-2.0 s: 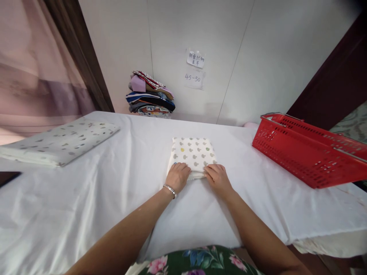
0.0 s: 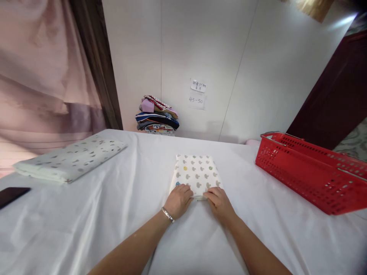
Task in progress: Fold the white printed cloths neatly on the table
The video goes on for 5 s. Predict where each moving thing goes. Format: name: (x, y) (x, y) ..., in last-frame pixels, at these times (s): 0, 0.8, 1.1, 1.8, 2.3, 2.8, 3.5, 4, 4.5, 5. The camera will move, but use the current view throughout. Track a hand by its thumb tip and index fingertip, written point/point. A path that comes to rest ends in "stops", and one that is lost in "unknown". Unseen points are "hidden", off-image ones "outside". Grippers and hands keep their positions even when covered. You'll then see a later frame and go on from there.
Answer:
left hand: (192, 197)/(191, 199) (185, 189)/(184, 194) (176, 183)/(175, 180) (177, 169)/(175, 169) (182, 157)/(176, 158) (181, 154)/(175, 154) (190, 170)/(188, 163) (191, 182)/(191, 171) (185, 183)/(185, 174) (180, 178)/(173, 174)
right hand: (211, 197)/(203, 195) (213, 197)/(207, 195) (219, 192)/(215, 187) (216, 172)/(216, 167) (207, 159)/(211, 156) (206, 156)/(207, 153) (198, 170)/(198, 164) (198, 183)/(196, 174) (204, 182)/(200, 177) (215, 177)/(216, 169)

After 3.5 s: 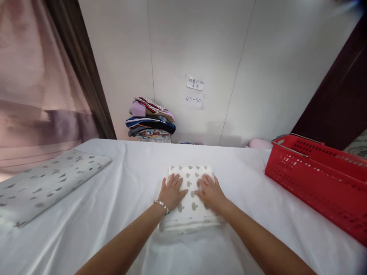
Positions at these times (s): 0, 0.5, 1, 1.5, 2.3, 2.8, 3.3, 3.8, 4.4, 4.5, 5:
folded white mushroom-print cloth: (191, 194) (191, 194) (191, 194) (193, 197) (197, 200) stops
left hand: (186, 191)/(184, 180) (188, 212)/(187, 195) (179, 214)/(180, 199) (173, 206)/(165, 198) (167, 187)/(166, 178) (170, 177)/(169, 169) (168, 176)/(171, 170) (166, 175)/(169, 171) (183, 185)/(180, 175) stops
right hand: (197, 192)/(197, 181) (196, 213)/(194, 198) (204, 214)/(199, 204) (218, 202)/(219, 187) (202, 219)/(198, 204) (203, 219)/(198, 204) (203, 219)/(197, 204) (203, 220)/(197, 206) (202, 215)/(197, 201) (200, 202)/(197, 187) (201, 179)/(205, 170)

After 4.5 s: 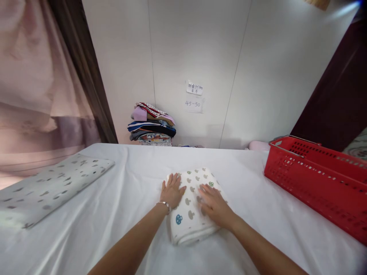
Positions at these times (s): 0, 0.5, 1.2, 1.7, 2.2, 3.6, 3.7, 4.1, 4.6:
left hand: (184, 187)/(181, 177) (183, 187)/(180, 177) (177, 175)/(172, 173) (175, 175)/(173, 172) (183, 179)/(179, 170) (193, 200)/(189, 187) (193, 199)/(189, 187) (192, 199)/(189, 187) (194, 223)/(192, 205)
right hand: (201, 203)/(197, 189) (202, 182)/(205, 173) (202, 171)/(206, 170) (203, 168)/(205, 168) (203, 171)/(206, 163) (198, 198)/(197, 186) (198, 197)/(197, 186) (201, 204)/(199, 192) (204, 204)/(200, 196)

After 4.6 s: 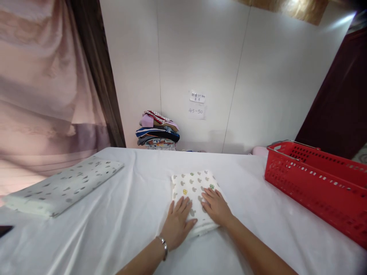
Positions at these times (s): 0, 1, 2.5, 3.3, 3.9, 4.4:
folded white mushroom-print cloth: (196, 199) (197, 197) (192, 199) (196, 207) stops
left hand: (194, 219)/(193, 203) (174, 222)/(181, 205) (163, 218)/(171, 202) (163, 222)/(177, 207) stops
right hand: (204, 203)/(200, 196) (217, 205)/(218, 194) unknown

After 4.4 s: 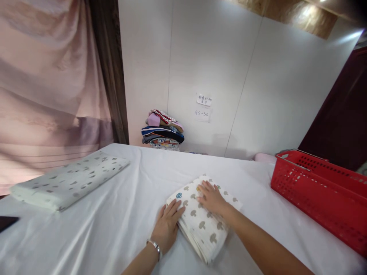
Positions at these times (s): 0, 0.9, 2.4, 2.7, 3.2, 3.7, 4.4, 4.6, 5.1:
folded white mushroom-print cloth: (204, 212) (204, 212) (205, 211) (205, 212) (206, 211) (208, 212) (211, 209) stops
left hand: (169, 224)/(185, 209) (169, 225)/(185, 209) (172, 224)/(185, 210) (172, 224)/(185, 210) (174, 222)/(186, 210) (171, 212)/(172, 200) (175, 211)/(183, 208) (178, 210)/(182, 208) (184, 213)/(187, 214)
right hand: (199, 199)/(198, 187) (199, 184)/(201, 175) (226, 196)/(227, 194) (227, 196)/(228, 196) (206, 232)/(201, 216) (214, 270)/(206, 240) (202, 239)/(206, 241) (201, 238)/(205, 242) (199, 239)/(201, 239)

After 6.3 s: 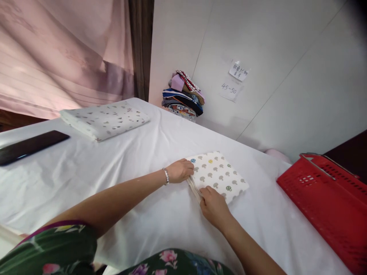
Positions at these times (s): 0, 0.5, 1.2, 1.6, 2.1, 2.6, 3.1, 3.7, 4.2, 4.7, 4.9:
folded white mushroom-print cloth: (216, 177) (216, 177) (215, 177) (216, 176) (216, 176) (216, 179) (216, 168) (220, 167) stops
left hand: (189, 174)/(192, 177) (188, 176)/(193, 177) (185, 177)/(192, 177) (191, 173)/(191, 176) (187, 174)/(191, 177) (199, 166)/(197, 165) (198, 162)/(195, 160) (207, 179)/(207, 177) (208, 177)/(206, 179) stops
right hand: (206, 199)/(202, 198) (201, 197)/(200, 198) (200, 202)/(198, 200) (209, 203)/(200, 194) (205, 205)/(197, 198) (236, 195)/(234, 191) (234, 173)/(238, 166) (226, 187)/(221, 186) (223, 186)/(220, 185) stops

